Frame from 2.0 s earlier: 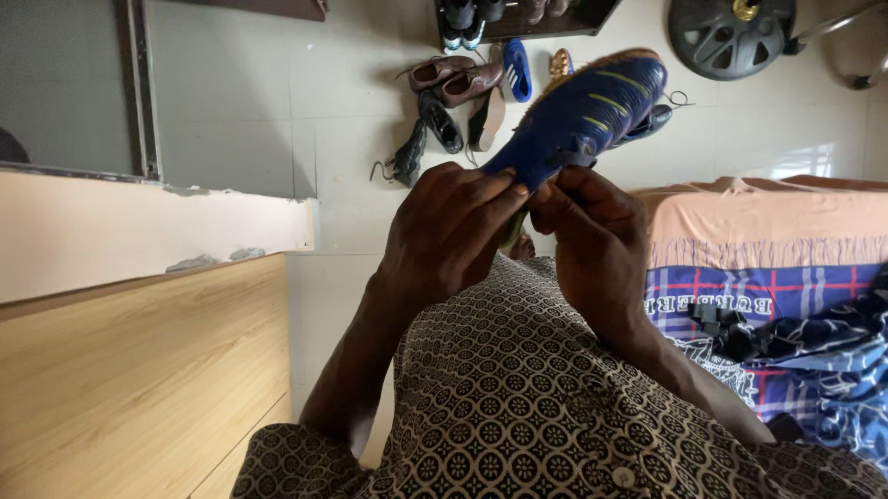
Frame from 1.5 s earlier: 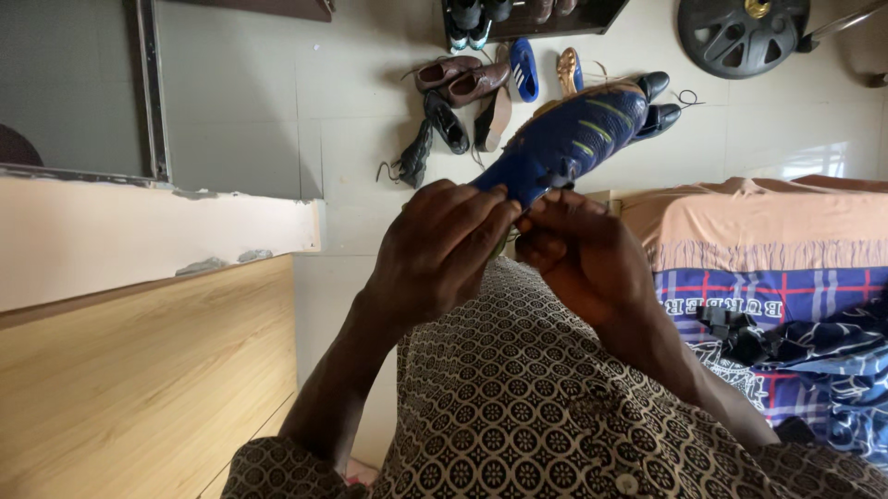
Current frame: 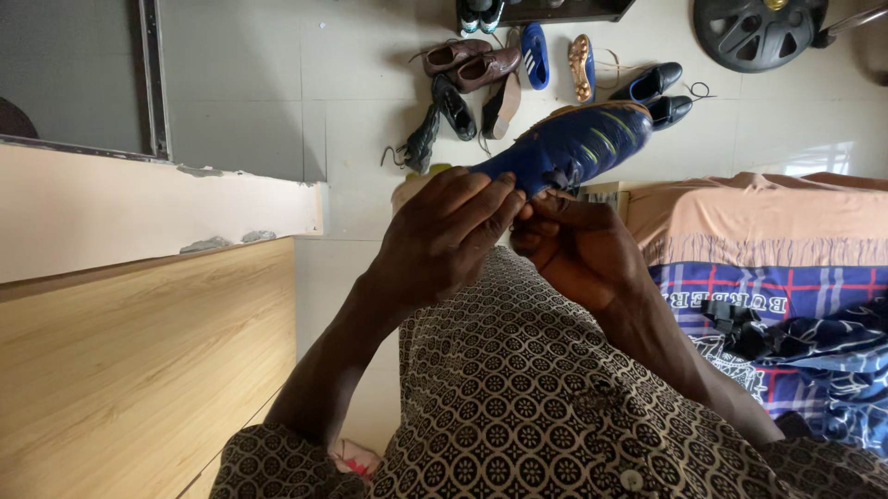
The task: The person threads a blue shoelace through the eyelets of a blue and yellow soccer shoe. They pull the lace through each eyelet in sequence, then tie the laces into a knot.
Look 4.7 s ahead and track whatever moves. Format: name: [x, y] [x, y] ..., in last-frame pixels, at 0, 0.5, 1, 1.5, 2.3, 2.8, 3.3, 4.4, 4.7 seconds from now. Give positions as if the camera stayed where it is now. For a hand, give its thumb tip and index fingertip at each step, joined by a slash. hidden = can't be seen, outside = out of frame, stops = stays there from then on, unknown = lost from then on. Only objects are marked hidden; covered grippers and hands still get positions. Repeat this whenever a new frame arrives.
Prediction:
blue and yellow soccer shoe: [544, 159] [531, 157] [526, 161] [519, 164] [519, 168] [533, 152] [530, 161] [519, 163] [523, 157]
blue shoelace: [555, 180] [546, 177] [541, 182] [534, 185] [532, 190] [551, 164] [541, 172] hidden hidden
left hand: [503, 228]/[520, 188] [494, 217]/[508, 185] [488, 225]/[503, 190] [480, 227]/[497, 195] [480, 235]/[499, 202] [484, 221]/[494, 187] [482, 220]/[493, 190] [491, 224]/[493, 195] [483, 225]/[489, 189]
right hand: [549, 195]/[536, 195] [537, 193]/[525, 195] [536, 197]/[523, 200] [528, 207]/[513, 202] [530, 208]/[520, 198] [528, 196]/[526, 187] [522, 201]/[547, 192] [517, 204]/[539, 184] [512, 201]/[541, 189]

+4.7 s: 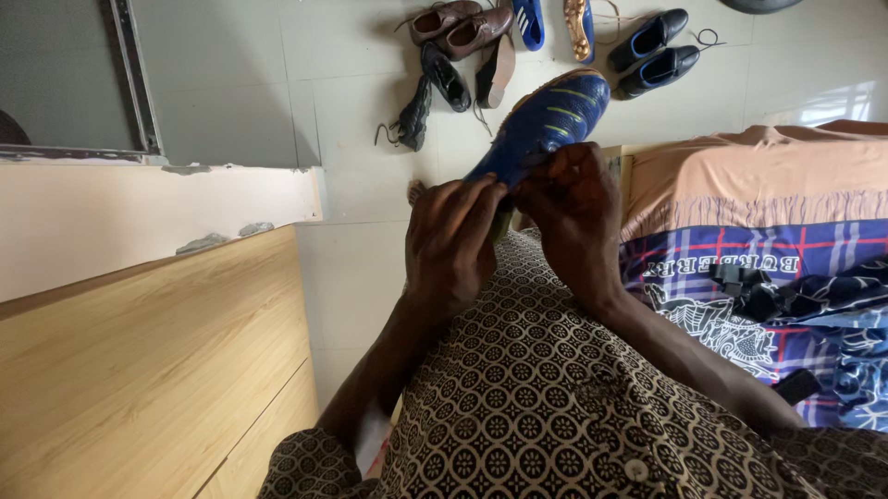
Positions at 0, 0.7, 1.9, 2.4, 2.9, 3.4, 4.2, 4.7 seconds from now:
blue and yellow soccer shoe: [530, 141] [545, 146] [519, 157] [528, 150] stops
left hand: [491, 216]/[495, 179] [486, 212]/[499, 180] [493, 228]/[500, 193] [495, 233]/[503, 196] [491, 233]/[501, 196] [489, 235]/[500, 194] [490, 232]/[497, 196] [497, 231]/[504, 197]
right hand: [520, 189]/[550, 174] [525, 188]/[549, 188] [525, 198]/[538, 189] [537, 186]/[547, 172] [527, 192]/[546, 179] [531, 196]/[554, 183] [532, 198]/[542, 182] [526, 200]/[547, 198]

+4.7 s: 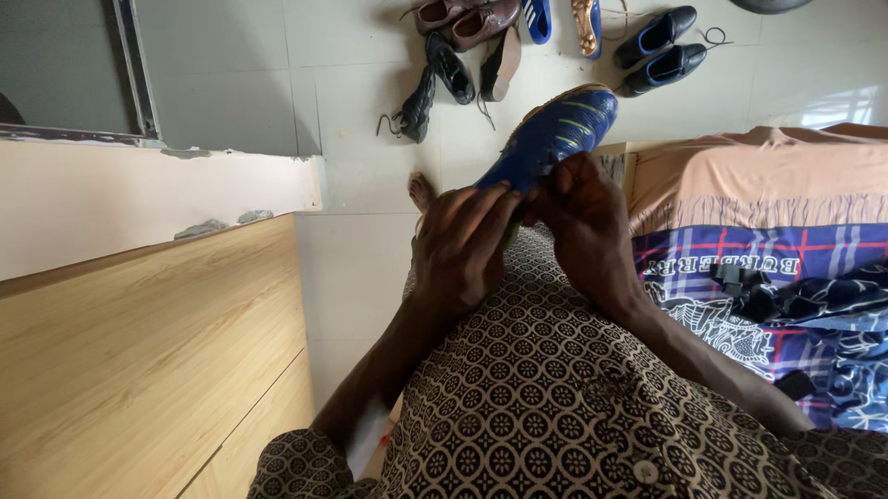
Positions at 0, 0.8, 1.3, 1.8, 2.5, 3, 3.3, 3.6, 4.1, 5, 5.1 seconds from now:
blue and yellow soccer shoe: [538, 150] [559, 139] [529, 143] [506, 145] [488, 145] [485, 149] [481, 148] [481, 150] stops
blue shoelace: hidden hidden [557, 143] [544, 141] [534, 143] [524, 154] [520, 153] stops
left hand: [503, 225]/[512, 191] [495, 235]/[517, 191] [491, 196]/[491, 178] [504, 202]/[494, 116] [507, 202]/[486, 135] [507, 197]/[479, 137] [504, 195]/[472, 136] [498, 200]/[476, 139] [498, 198]/[476, 139] [498, 196]/[469, 139] [499, 196]/[468, 137]
right hand: [533, 194]/[555, 193] [545, 187]/[563, 193] [534, 187]/[557, 195] [530, 185]/[558, 185] [533, 181]/[545, 170] [534, 181]/[550, 164] [540, 173]/[544, 163] [530, 181]/[539, 168] [528, 182]/[544, 173] [525, 182]/[536, 168] [526, 181]/[537, 170]

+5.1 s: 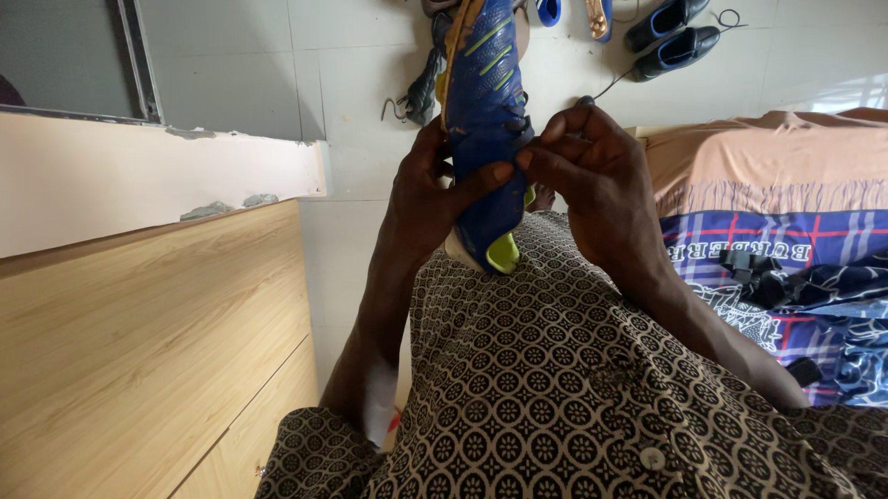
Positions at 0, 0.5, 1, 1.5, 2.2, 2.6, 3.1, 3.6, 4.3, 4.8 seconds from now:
blue and yellow soccer shoe: [486, 130] [491, 130] [494, 129] [499, 133] [499, 136] [494, 135] [498, 137] [503, 138] [488, 127] [492, 126]
blue shoelace: [522, 128] [529, 127] [532, 131] [538, 133] [539, 139] [533, 143] [537, 145] [545, 148] [534, 129] [530, 129]
left hand: [505, 171]/[473, 113] [505, 163]/[480, 111] [506, 164]/[482, 114] [514, 167]/[485, 110] [516, 177]/[479, 115] [510, 182]/[488, 130] [512, 182]/[487, 125] [514, 184]/[487, 121] [503, 169]/[478, 115] [507, 168]/[487, 123]
right hand: [533, 155]/[544, 144] [534, 155]/[550, 145] [540, 156]/[559, 148] [545, 154]/[567, 154] [549, 162]/[566, 159] [548, 161]/[562, 155] [545, 160]/[564, 156] [546, 175]/[578, 175] [534, 158]/[559, 140] [538, 151]/[556, 139]

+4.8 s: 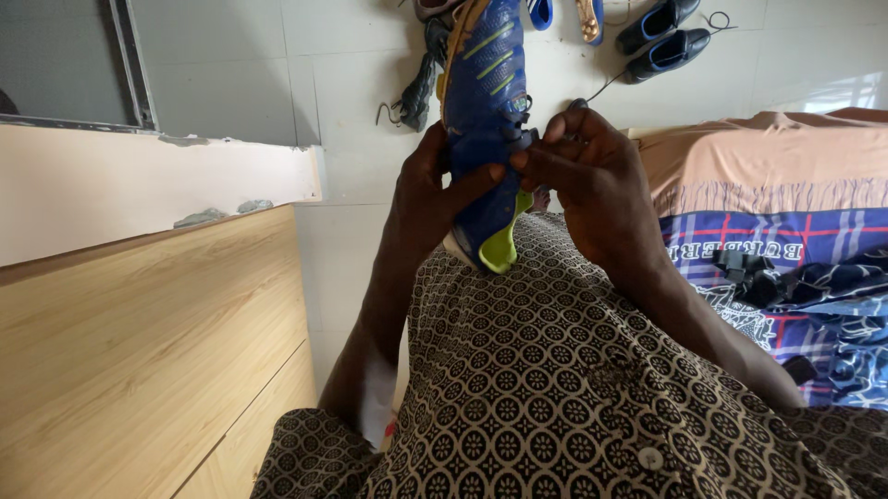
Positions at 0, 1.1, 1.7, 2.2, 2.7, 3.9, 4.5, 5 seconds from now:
blue and yellow soccer shoe: [484, 130] [512, 130] [511, 161] [514, 163] [520, 175] [525, 170] [523, 171] [531, 177]
blue shoelace: [522, 133] [508, 123] [507, 109] [512, 110] [519, 134] [524, 130] [523, 133] [535, 129]
left hand: [500, 172]/[480, 128] [479, 159]/[466, 131] [474, 139]/[482, 136] [486, 138]/[487, 132] [508, 150]/[509, 127] [500, 144]/[499, 131] [512, 151]/[510, 127] [513, 143]/[517, 131]
right hand: [530, 155]/[547, 143] [509, 157]/[529, 122] [523, 127]/[545, 124] [530, 134]/[554, 128] [530, 143]/[548, 130] [553, 132]/[573, 118] [535, 138]/[550, 123] [545, 142]/[574, 133]

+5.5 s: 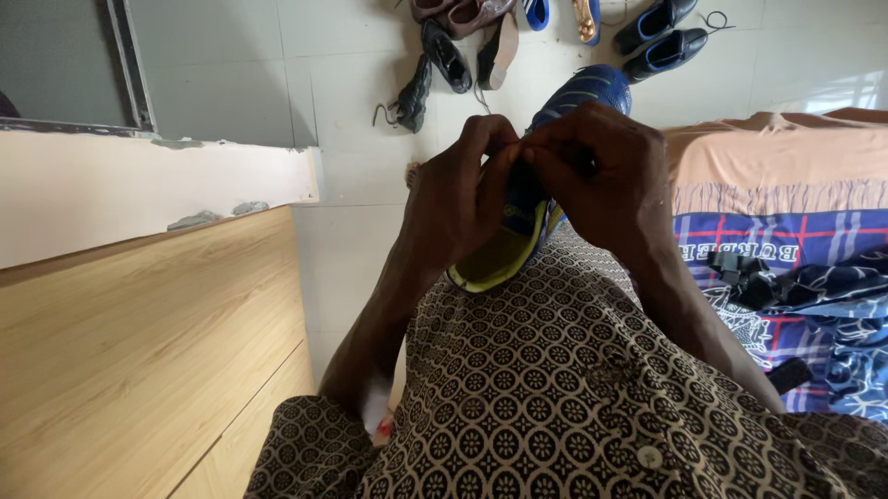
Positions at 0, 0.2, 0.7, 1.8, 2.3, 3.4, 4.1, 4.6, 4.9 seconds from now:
blue and yellow soccer shoe: [530, 180] [535, 185] [534, 187] [533, 196] [503, 177] [479, 136] [503, 169] [510, 150] [516, 130]
blue shoelace: [526, 139] [531, 142] [536, 138] [569, 149] [533, 147] [520, 134] [518, 138] [530, 119] [540, 102]
left hand: [509, 150]/[505, 138] [518, 156]/[514, 136] [516, 157]/[509, 139] [530, 192]/[504, 123] [483, 162]/[468, 139] [455, 123]/[442, 108] [490, 163]/[480, 125] [483, 141]/[480, 118] [489, 123]/[486, 96]
right hand: [537, 153]/[541, 140] [541, 148]/[543, 141] [535, 154]/[545, 143] [596, 116]/[584, 112] [559, 174]/[548, 173] [547, 176]/[544, 162] [529, 114]/[524, 97] [561, 112]/[555, 100] [560, 119]/[562, 100]

